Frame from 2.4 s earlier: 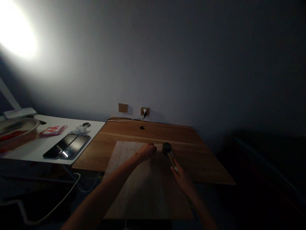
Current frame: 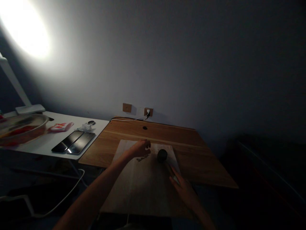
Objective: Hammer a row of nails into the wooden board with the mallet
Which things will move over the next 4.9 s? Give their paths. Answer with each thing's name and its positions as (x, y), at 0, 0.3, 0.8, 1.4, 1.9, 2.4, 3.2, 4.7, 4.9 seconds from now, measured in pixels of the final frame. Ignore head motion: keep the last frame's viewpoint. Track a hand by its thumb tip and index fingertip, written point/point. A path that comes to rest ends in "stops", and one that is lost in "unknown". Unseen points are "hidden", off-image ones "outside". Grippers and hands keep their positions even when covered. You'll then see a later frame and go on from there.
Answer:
black-headed mallet: (171, 171) (171, 171) (172, 171) (171, 170) (170, 168) (170, 166) (165, 161) (171, 163) (167, 162)
left hand: (148, 151)/(150, 147) (148, 155)/(150, 154) (150, 150)/(153, 148) (150, 151)/(154, 150) (150, 151)/(153, 150) (150, 151)/(154, 149) (152, 151)/(154, 144) (146, 150)/(149, 149) (145, 150)/(149, 149)

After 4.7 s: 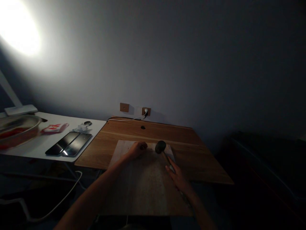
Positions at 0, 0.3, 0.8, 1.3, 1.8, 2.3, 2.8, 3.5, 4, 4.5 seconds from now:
black-headed mallet: (169, 163) (165, 161) (160, 159) (157, 159) (157, 158) (161, 162) (161, 163) (155, 158) (156, 157) hidden
left hand: (144, 150)/(147, 149) (143, 150)/(147, 149) (143, 150)/(148, 142) (145, 151)/(147, 142) (144, 150)/(147, 143) (139, 158)/(145, 151) (139, 155)/(142, 155) (138, 149)/(142, 148) (138, 150)/(141, 149) (139, 150)/(142, 141)
right hand: (166, 164)/(166, 156) (162, 162)/(162, 154) (157, 160)/(157, 152) (155, 162)/(155, 153) (155, 162)/(155, 153) (158, 165)/(158, 156) (159, 165)/(158, 156) (151, 159)/(151, 151) (152, 158)/(153, 150) unknown

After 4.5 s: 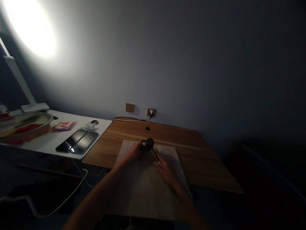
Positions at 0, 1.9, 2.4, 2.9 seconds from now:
left hand: (144, 151)/(147, 142) (139, 150)/(142, 150) (139, 151)/(143, 142) (139, 152)/(142, 142)

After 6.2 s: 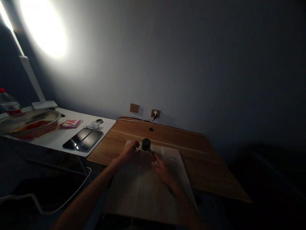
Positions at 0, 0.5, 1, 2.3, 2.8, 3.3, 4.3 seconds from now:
black-headed mallet: (154, 159) (157, 160) (162, 162) (148, 157) (148, 158) (167, 181) (160, 181)
left hand: (139, 152)/(140, 147) (138, 153)/(141, 153) (135, 149)/(141, 145) (136, 150)/(138, 143) (135, 149)/(138, 143) (136, 150)/(139, 144) (129, 175)/(130, 166)
right hand: (152, 161)/(153, 153) (155, 163)/(155, 154) (159, 165)/(158, 155) (146, 161)/(147, 153) (146, 161)/(146, 153) (166, 174)/(160, 178) (183, 194)/(180, 188)

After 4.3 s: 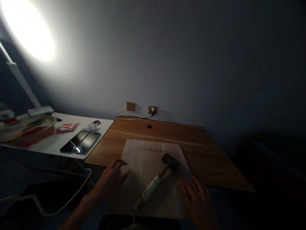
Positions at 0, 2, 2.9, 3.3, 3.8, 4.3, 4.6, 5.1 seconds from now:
black-headed mallet: (159, 178) (159, 178) (159, 178) (159, 178) (159, 173) (165, 170) stops
pale wooden board: (153, 176) (211, 175) (181, 173) (156, 172) stops
left hand: (126, 174)/(128, 166) (190, 195)/(190, 183) (154, 178)/(157, 173) (127, 168)/(131, 167) (134, 149)/(136, 145) (136, 145)/(138, 143) stops
right hand: (183, 189)/(179, 183) (241, 180)/(244, 180) (216, 179)/(218, 179) (194, 180)/(192, 176) (173, 164)/(170, 154) (180, 160)/(179, 153) (174, 147)/(174, 147) (172, 147)/(172, 147)

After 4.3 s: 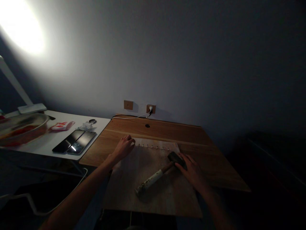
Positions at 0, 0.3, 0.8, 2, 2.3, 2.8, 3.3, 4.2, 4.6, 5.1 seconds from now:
left hand: (133, 145)/(135, 143) (133, 145)/(135, 144) (133, 145)/(134, 144) (136, 145)/(140, 145) (137, 145)/(139, 146) (140, 137)/(139, 141) (141, 137)/(138, 140) (142, 137)/(142, 141) (145, 142)/(145, 144) (147, 140)/(146, 142)
right hand: (178, 161)/(176, 153) (172, 147)/(171, 147) (170, 147)/(170, 147) (163, 146)/(161, 147) (162, 147)/(161, 148) (161, 145)/(159, 144) (156, 139)/(162, 142) (159, 136)/(156, 142) (151, 141)/(153, 146) (152, 142)/(151, 144)

